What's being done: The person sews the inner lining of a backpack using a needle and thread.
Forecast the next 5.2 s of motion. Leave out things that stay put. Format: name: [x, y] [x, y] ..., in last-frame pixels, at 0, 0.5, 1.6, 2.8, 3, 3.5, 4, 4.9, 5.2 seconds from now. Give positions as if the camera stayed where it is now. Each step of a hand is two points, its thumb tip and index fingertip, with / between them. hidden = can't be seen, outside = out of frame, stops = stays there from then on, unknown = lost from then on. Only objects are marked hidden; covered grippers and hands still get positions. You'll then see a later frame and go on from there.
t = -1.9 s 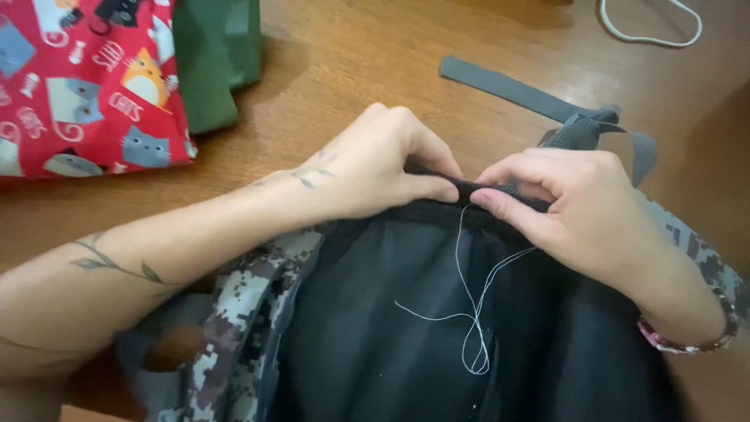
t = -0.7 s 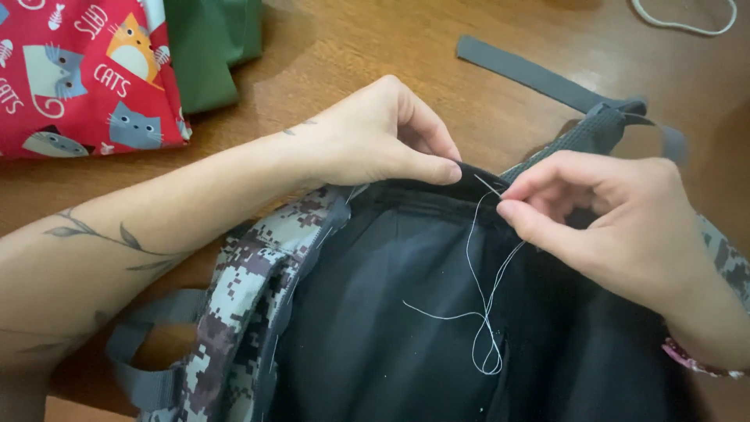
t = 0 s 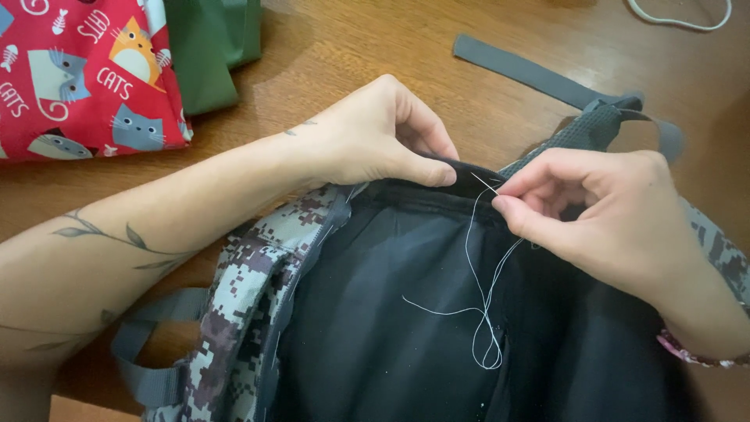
camouflage backpack with black lining: [455, 299] [469, 300] [476, 308] [470, 302] [472, 304] [466, 311] [468, 315] [478, 299] [483, 300]
sewing needle with white thread: [486, 184] [484, 184] [465, 187] [481, 196] [479, 199] [480, 206] [470, 215] [459, 244] [468, 226]
left hand: [454, 179]/[456, 177] [469, 197]/[458, 195] [449, 207]/[446, 209] [436, 199]/[448, 193] [436, 207]/[453, 198] [447, 215]/[461, 209] [453, 220]/[471, 212] [448, 257]/[411, 271] [438, 233]/[444, 223]
right hand: [499, 209]/[502, 208] [491, 204]/[497, 206] [478, 204]/[484, 198] [493, 198]/[490, 200] [494, 197]/[491, 204] [497, 195]/[489, 206] [485, 203]/[479, 214] [490, 233]/[477, 227] [492, 206]/[476, 212]

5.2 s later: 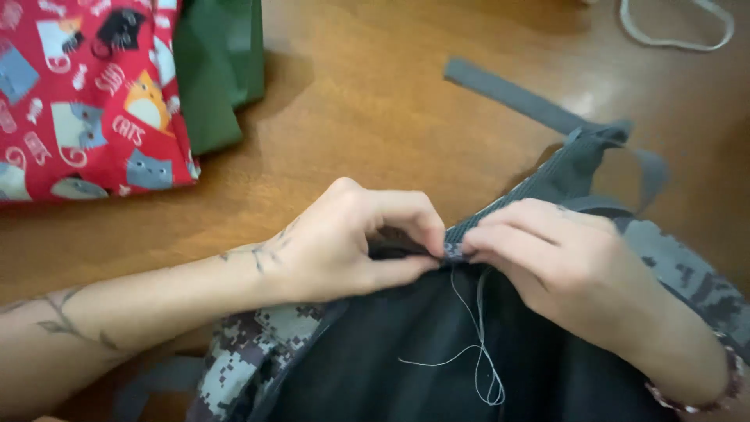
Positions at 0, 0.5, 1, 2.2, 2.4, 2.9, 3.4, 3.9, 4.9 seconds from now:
camouflage backpack with black lining: [475, 334] [481, 353] [488, 364] [451, 341] [441, 336] [432, 336] [433, 340] [430, 344] [389, 339]
sewing needle with white thread: [459, 258] [454, 245] [421, 236] [432, 256] [418, 227] [405, 241] [404, 240] [405, 239] [406, 279]
left hand: [431, 266]/[435, 257] [432, 248]/[420, 217] [427, 245]/[413, 217] [377, 245]/[382, 223] [372, 243]/[380, 222] [372, 240]/[366, 220] [375, 243]/[361, 224] [375, 246]/[361, 230] [361, 314]/[346, 348]
right hand: [482, 239]/[467, 244] [466, 249]/[466, 246] [456, 235]/[426, 240] [468, 217]/[449, 241] [462, 216]/[430, 214] [426, 260]/[421, 252] [424, 258]/[423, 257] [425, 259]/[422, 256] [409, 277]/[413, 280]

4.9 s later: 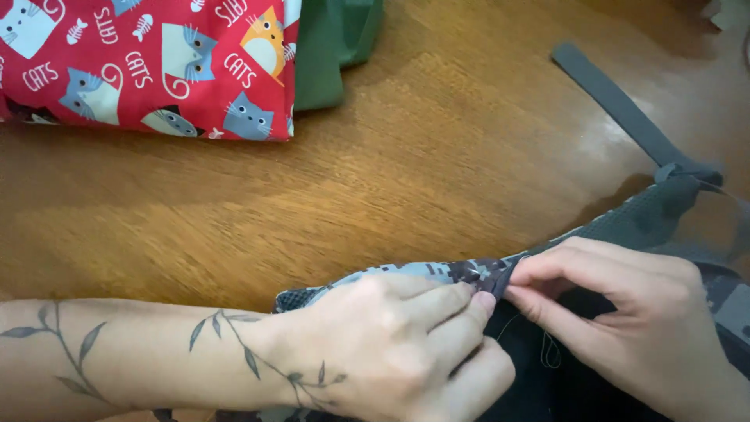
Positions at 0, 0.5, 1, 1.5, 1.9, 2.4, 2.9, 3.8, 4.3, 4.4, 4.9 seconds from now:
camouflage backpack with black lining: [516, 358] [542, 367] [561, 368] [559, 369] [553, 370] [560, 372] [567, 385] [546, 384] stops
sewing needle with white thread: [506, 290] [504, 252] [514, 255] [517, 258] [515, 260] [510, 254] [511, 259] [517, 264] [509, 277] [509, 277] [500, 333]
left hand: [487, 324]/[455, 354] [480, 269]/[475, 258] [501, 262]/[481, 249] [500, 255]/[463, 236] [497, 254]/[458, 236] [497, 257]/[453, 242] [503, 269]/[464, 262] [472, 278]/[454, 232] [489, 295]/[446, 224] [489, 299]/[447, 226] [506, 334]/[457, 359]
right hand: [510, 288]/[515, 292] [514, 276]/[521, 270] [519, 273]/[523, 268] [526, 284]/[536, 290] [526, 284]/[535, 293] [521, 280]/[530, 283] [516, 267]/[523, 261] [527, 261]/[529, 264] [520, 266]/[520, 277] [513, 276]/[527, 266] [528, 340]/[532, 336]

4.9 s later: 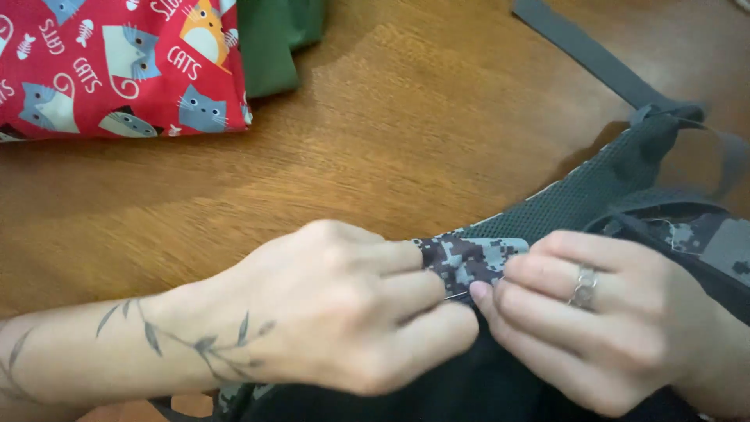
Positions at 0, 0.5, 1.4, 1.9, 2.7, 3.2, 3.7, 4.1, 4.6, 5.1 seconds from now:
camouflage backpack with black lining: [504, 346] [499, 350] [543, 353] [561, 363] [561, 367] [576, 385] [576, 385] outside outside [564, 416]
sewing needle with white thread: [458, 295] [465, 275] [458, 250] [456, 253] outside outside [627, 137] [497, 214] [574, 203] [632, 218]
left hand: [455, 293]/[410, 323] [437, 294]/[418, 305] [445, 258]/[398, 204] [455, 262]/[396, 210] [407, 232]/[433, 256] [386, 164]/[368, 227] [422, 210]/[322, 214] [434, 391]/[426, 297] [383, 190]/[441, 177] [491, 91]/[531, 99]
right hand: [484, 299]/[491, 296] [485, 285]/[491, 283] [503, 240]/[494, 236] [474, 277]/[469, 256] outside outside [624, 140]/[619, 148] [485, 217]/[507, 201] [573, 197]/[589, 206] [632, 220]/[641, 240]

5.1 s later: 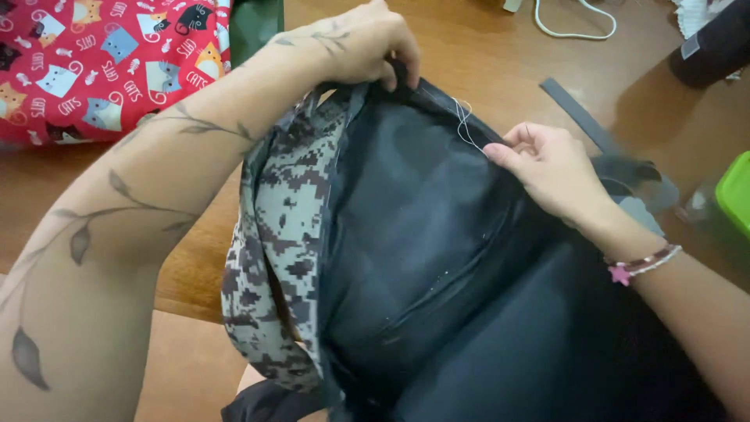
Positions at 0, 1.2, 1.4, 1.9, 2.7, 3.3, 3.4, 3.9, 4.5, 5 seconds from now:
camouflage backpack with black lining: [469, 270] [443, 130] [437, 126] [427, 119] [427, 178] [432, 186] [433, 183] [427, 175] [423, 170] [417, 173]
sewing needle with white thread: [490, 148] [480, 106] [478, 107] [533, 107] [528, 82] [523, 55] [523, 54] [477, 96] [477, 111] [496, 95]
left hand: [387, 83]/[412, 85] [448, 93]/[447, 88] [454, 85]/[451, 87] [448, 90]/[454, 90] [436, 91]/[442, 86] [449, 86]/[450, 88] [448, 85]/[449, 87] [460, 94]/[459, 97] [455, 90]/[452, 99] [452, 94]/[452, 103]
right hand: [488, 147]/[500, 162] [475, 118]/[477, 116] [474, 119]/[477, 115] [545, 118]/[519, 102] [705, 318]/[706, 331] [526, 70]/[496, 87] [527, 63]/[498, 83] [478, 93]/[481, 106] [475, 115]/[481, 109] [500, 89]/[478, 103]

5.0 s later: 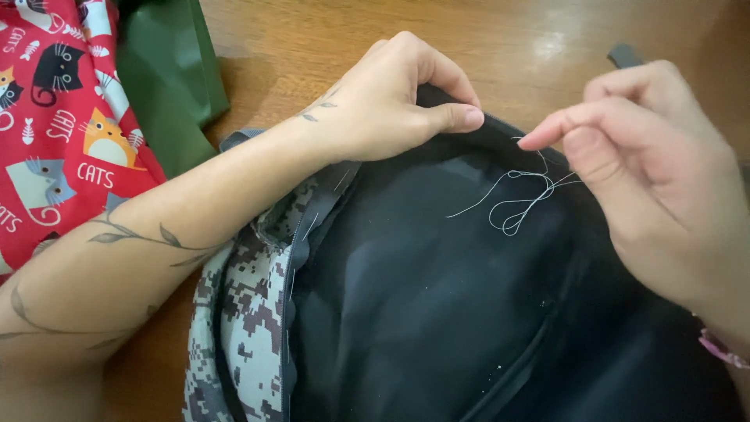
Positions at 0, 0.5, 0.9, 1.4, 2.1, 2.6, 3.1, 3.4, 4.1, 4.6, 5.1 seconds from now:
sewing needle with white thread: [562, 131] [495, 148] [498, 145] [493, 154] [473, 198] [481, 191] [497, 152] [497, 149] [489, 157] [479, 165] [448, 169]
left hand: [479, 116]/[477, 124] [475, 122]/[473, 130] [480, 122]/[474, 133] [482, 144]/[468, 145] [461, 171]/[414, 211] [484, 161]/[436, 184] [463, 142]/[465, 142] [459, 133]/[462, 136] [447, 138]/[458, 148] [441, 147]/[460, 156] [440, 153]/[458, 159]
right hand: [572, 125]/[529, 138] [501, 169]/[512, 175] [503, 165]/[515, 174] [492, 172]/[502, 174] [488, 197]/[503, 205] [494, 187]/[514, 202] [504, 160]/[510, 161] [506, 155]/[506, 162] [505, 155]/[507, 165] [492, 157]/[491, 166] [472, 174]/[514, 136]

